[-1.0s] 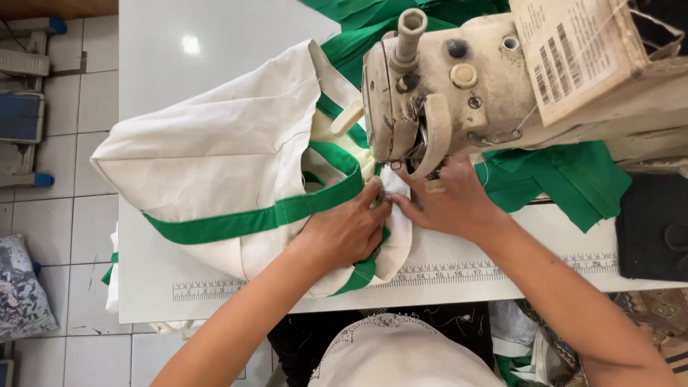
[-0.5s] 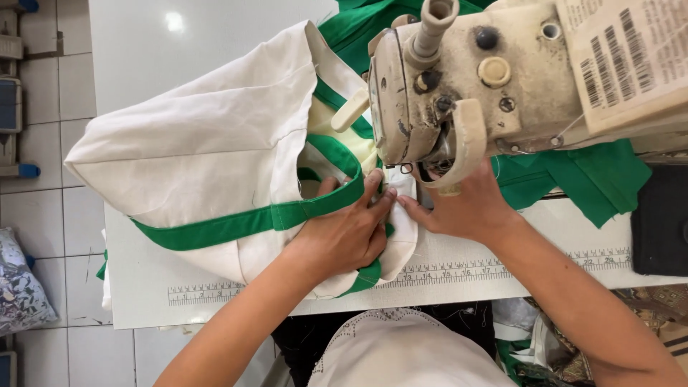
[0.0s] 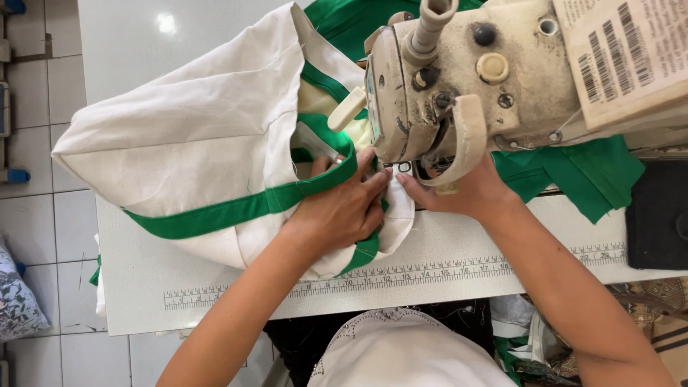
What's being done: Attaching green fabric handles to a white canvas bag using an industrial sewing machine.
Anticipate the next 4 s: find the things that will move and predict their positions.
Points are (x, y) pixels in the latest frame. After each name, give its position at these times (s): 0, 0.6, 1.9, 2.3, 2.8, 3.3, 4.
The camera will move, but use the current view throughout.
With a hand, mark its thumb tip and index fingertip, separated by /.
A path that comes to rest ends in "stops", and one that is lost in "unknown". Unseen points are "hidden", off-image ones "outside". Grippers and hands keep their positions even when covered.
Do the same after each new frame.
white canvas bag with green handles: (242, 153) (227, 149) (265, 252) (269, 250) (272, 249) (271, 245) (275, 249)
left hand: (377, 205)/(386, 173) (324, 287)/(322, 264) (403, 237)/(382, 218) (405, 224)/(390, 213) (400, 227)/(384, 198) (389, 230)/(382, 226) (384, 306)/(391, 292)
right hand: (394, 180)/(413, 137) (393, 211)/(394, 169) (396, 212)/(398, 215) (396, 207)/(400, 208) (397, 211)/(401, 208) (401, 212)/(397, 198) (420, 281)/(392, 246)

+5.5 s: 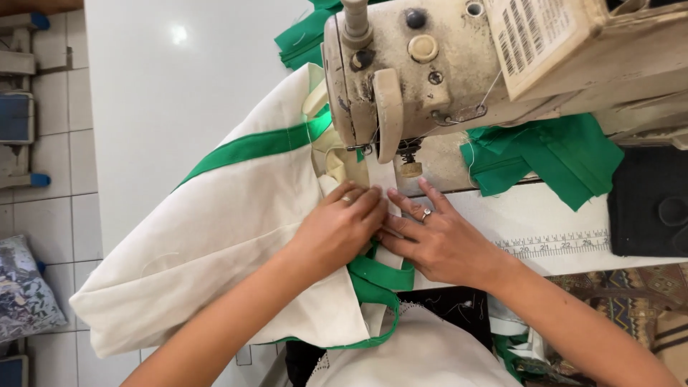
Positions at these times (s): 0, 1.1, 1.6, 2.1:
white canvas bag with green handles: (256, 220) (248, 213) (250, 212) (243, 202)
left hand: (382, 214)/(383, 200) (375, 193)/(369, 180) (374, 190)/(369, 175) (372, 176)/(365, 165)
right hand: (394, 247)/(376, 237) (374, 188)/(373, 161) (374, 190)/(378, 159) (384, 179)/(403, 158)

